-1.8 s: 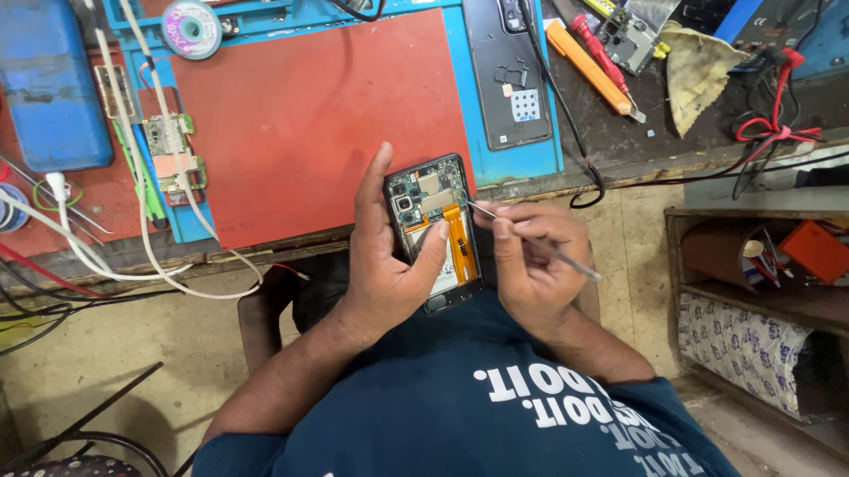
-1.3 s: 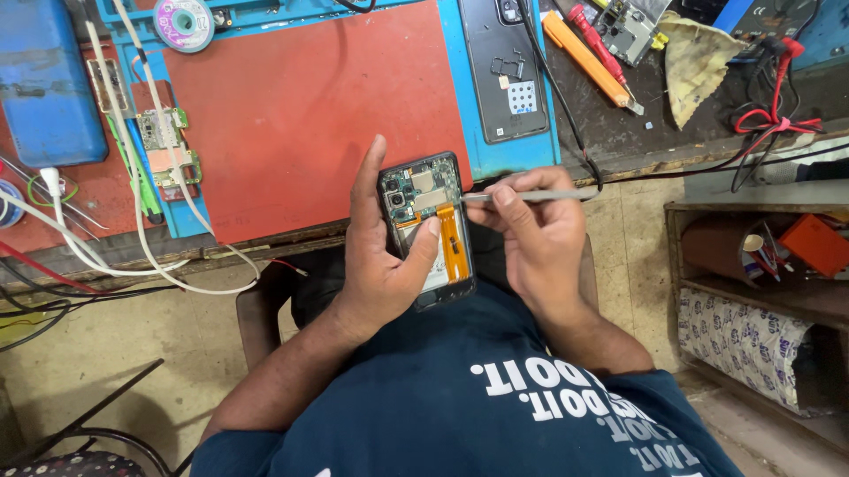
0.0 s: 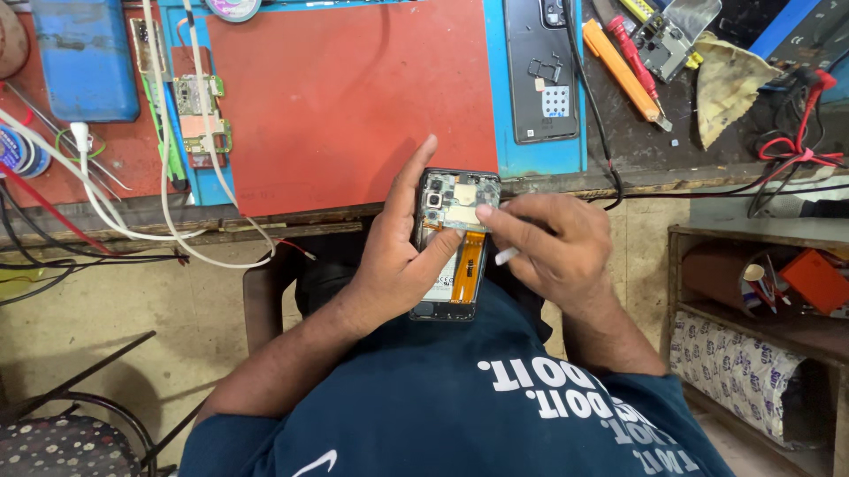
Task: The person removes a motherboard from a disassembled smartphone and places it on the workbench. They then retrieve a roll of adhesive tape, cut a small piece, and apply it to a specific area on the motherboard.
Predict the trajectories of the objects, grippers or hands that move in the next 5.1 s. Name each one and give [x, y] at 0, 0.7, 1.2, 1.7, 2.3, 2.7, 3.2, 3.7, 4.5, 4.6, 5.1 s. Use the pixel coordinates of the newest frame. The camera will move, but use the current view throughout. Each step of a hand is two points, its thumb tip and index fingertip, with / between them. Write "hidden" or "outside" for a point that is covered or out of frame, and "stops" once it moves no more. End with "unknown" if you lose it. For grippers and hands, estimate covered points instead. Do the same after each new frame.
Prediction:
opened smartphone body with battery and orange flex cable: [452, 246] [308, 129] [330, 76] stops
green smartphone motherboard: [459, 200] [491, 102] [464, 116] [456, 124] [449, 131] stops
flat metal pry tool: [509, 253] [530, 136] [483, 187] [502, 159] [513, 150] [514, 139] [500, 122] [493, 83] [484, 104] [482, 95] [480, 92]
left hand: [456, 232]/[426, 142] [321, 119]/outside [350, 69]/outside [359, 85]/[362, 27] [460, 147]/[430, 37] [462, 138]/[436, 37] [443, 125]/[428, 31] stops
right hand: [492, 234]/[483, 209] [532, 143]/[520, 102] [476, 155]/[474, 147] [459, 171]/[494, 101] [458, 174]/[503, 67] [472, 126]/[497, 62] [473, 121]/[482, 42] [471, 111]/[467, 27] [473, 113]/[468, 49] [472, 113]/[466, 39] [473, 119]/[463, 70]

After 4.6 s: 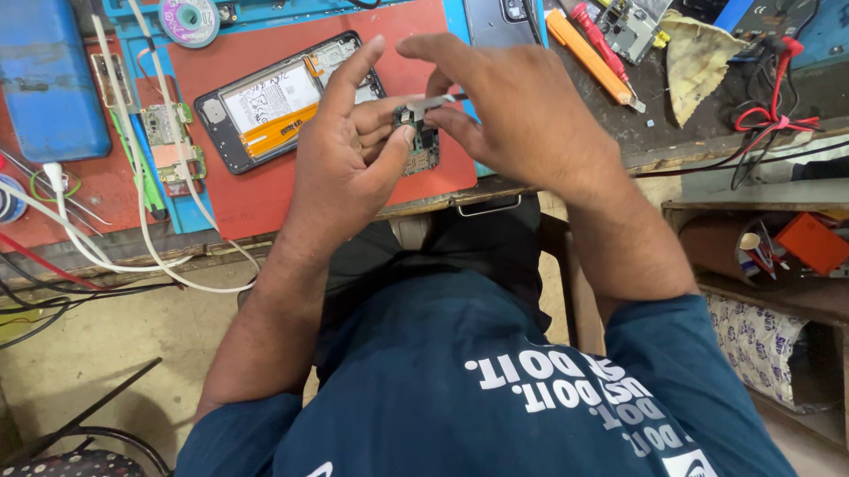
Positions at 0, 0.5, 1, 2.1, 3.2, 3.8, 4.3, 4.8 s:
green smartphone motherboard: [418, 139] [420, 139] [420, 137] [406, 99] [413, 99] [408, 126] [406, 129] [421, 142]
flat metal pry tool: [439, 101] [436, 99] [562, 87] hidden [484, 154] [455, 139] [435, 138] [438, 134]
left hand: [405, 133]/[374, 41] [406, 132]/[374, 39] [393, 137]/[371, 44] [389, 122]/[341, 39] [393, 141]/[363, 39] [410, 149]/[391, 57] [407, 153]/[393, 58] [416, 157]/[401, 63]
right hand: [433, 119]/[413, 48] [434, 125]/[416, 79] [515, 86]/[519, 62] [405, 107]/[449, 70] [440, 131]/[447, 117] [422, 131]/[429, 101] [431, 135]/[411, 95] [437, 131]/[419, 94]

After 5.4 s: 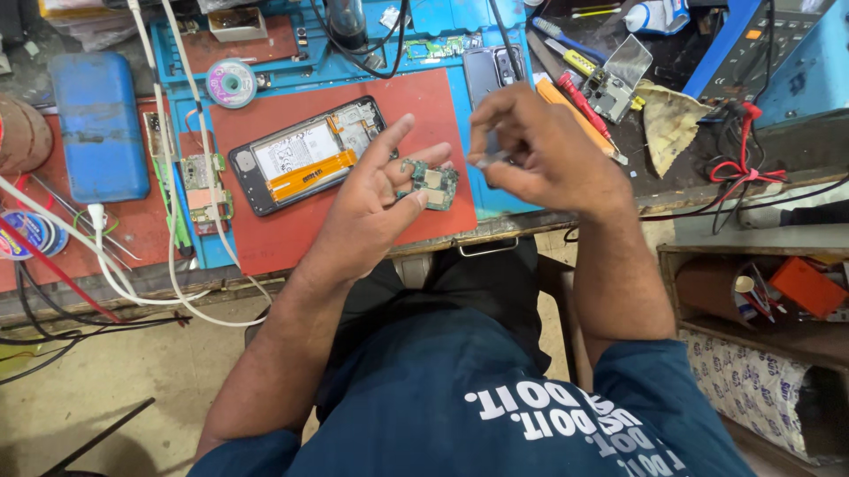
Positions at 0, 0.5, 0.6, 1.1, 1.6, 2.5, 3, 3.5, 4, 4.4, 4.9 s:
green smartphone motherboard: [431, 184] [433, 177] [427, 173] [424, 156] [424, 153] [416, 146] [416, 145] [417, 145] [410, 141] [412, 132] [418, 135]
flat metal pry tool: [494, 158] [515, 157] hidden hidden hidden [500, 188] [499, 183] [497, 170] hidden hidden hidden
left hand: [424, 195]/[411, 119] [422, 197]/[413, 117] [420, 193]/[410, 116] [384, 168]/[410, 127] [410, 178]/[409, 133] [416, 185]/[397, 129] [417, 184]/[397, 130] [416, 185]/[397, 129] [412, 179]/[390, 122] [403, 169]/[393, 116] [415, 174]/[399, 117]
right hand: [484, 169]/[479, 114] [485, 155]/[497, 140] [460, 174]/[473, 159] [451, 171]/[464, 133] [503, 172]/[507, 131] [461, 178]/[476, 169] [461, 177]/[474, 170] [467, 167]/[474, 165] [461, 170]/[456, 155] [423, 169]/[443, 149] [467, 170]/[468, 164]

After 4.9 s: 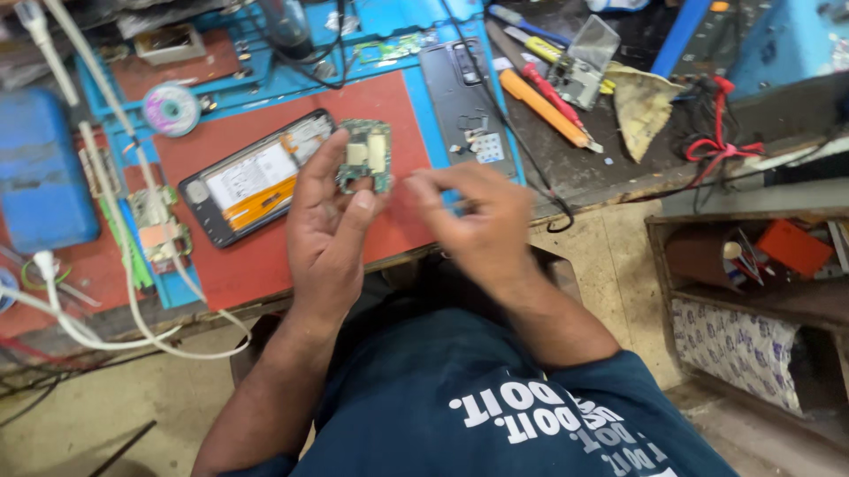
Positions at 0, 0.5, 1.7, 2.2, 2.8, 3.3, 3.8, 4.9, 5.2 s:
green smartphone motherboard: [363, 156] [384, 170] [372, 192] [375, 192] [377, 195] [373, 187] [381, 175] [376, 222] [376, 216]
flat metal pry tool: hidden hidden [464, 198] [456, 196] [454, 188] [460, 179] [517, 177] [558, 129] [570, 101]
left hand: [365, 198]/[342, 139] [381, 214]/[346, 148] [365, 196]/[345, 167] [368, 197]/[344, 170] [371, 201]/[346, 173] [366, 194]/[347, 168] [375, 179]/[376, 160] [379, 261]/[353, 195] [318, 246]/[282, 181]
right hand: [419, 186]/[419, 180] [443, 178]/[456, 150] [428, 195]/[439, 187] [420, 197]/[437, 192] [428, 187]/[433, 186] [430, 179]/[438, 175] [475, 170]/[462, 157] [533, 136]/[534, 120] [582, 129]/[579, 110]

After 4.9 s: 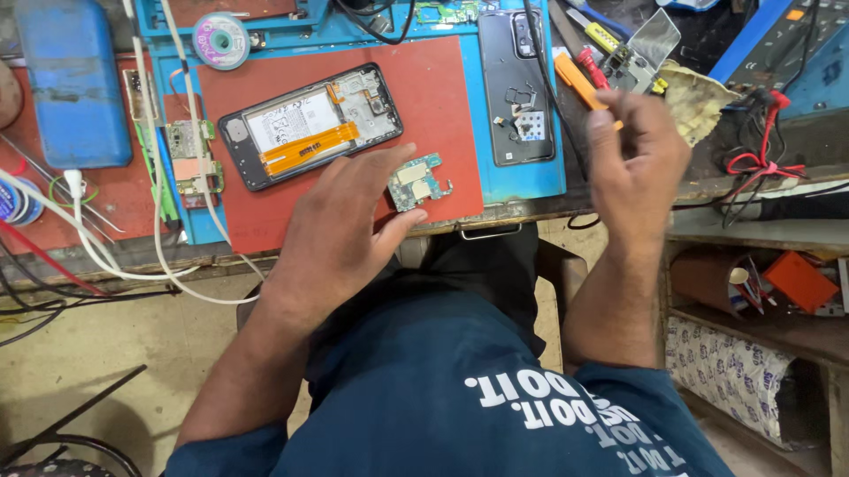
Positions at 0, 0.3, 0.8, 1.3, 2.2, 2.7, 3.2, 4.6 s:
opened smartphone body with battery and orange flex cable: [309, 126] [309, 126] [322, 122] [328, 114] [347, 110] [331, 107] stops
flat metal pry tool: [624, 113] [637, 87] [637, 118] stops
dark phone back cover: [516, 87] [516, 87] [516, 87] [516, 87] [516, 87] [516, 87] [524, 82] [483, 125]
left hand: [422, 219]/[409, 145] [362, 195]/[338, 118] [313, 172]/[272, 60] [323, 157]/[288, 35] [344, 158]/[305, 55] [426, 142]/[427, 84] [496, 27]/outside [409, 127]/[403, 52]
right hand: [597, 116]/[601, 99] [644, 119]/[646, 97] [492, 170]/[558, 120] [494, 156]/[572, 100] [492, 161]/[568, 112] [501, 158]/[571, 107] [500, 155]/[575, 105] [502, 194]/[567, 93]

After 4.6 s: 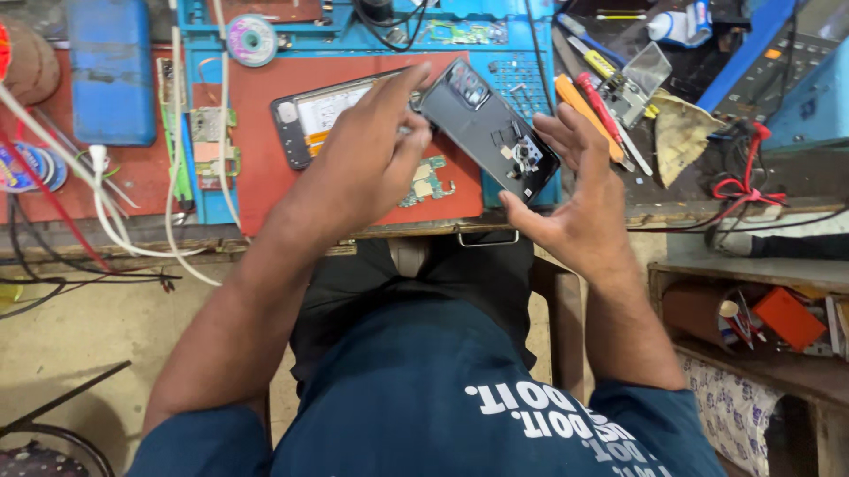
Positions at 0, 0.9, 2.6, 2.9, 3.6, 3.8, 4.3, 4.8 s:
opened smartphone body with battery and orange flex cable: [334, 117] [360, 131] hidden [476, 46] stops
green smartphone motherboard: [424, 182] [424, 182] [424, 182] [408, 186] [389, 157] [394, 158] [422, 185] [431, 188]
dark phone back cover: [490, 130] [357, 122] hidden [474, 40] stops
left hand: [424, 127]/[425, 60] [343, 180]/[296, 69] [384, 211]/[369, 151] [391, 208]/[384, 166] [355, 143]/[351, 134] [362, 150]/[360, 135] [380, 197]/[364, 145] [406, 199]/[383, 132]
right hand: [503, 196]/[565, 105] [411, 154]/[349, 31] unknown

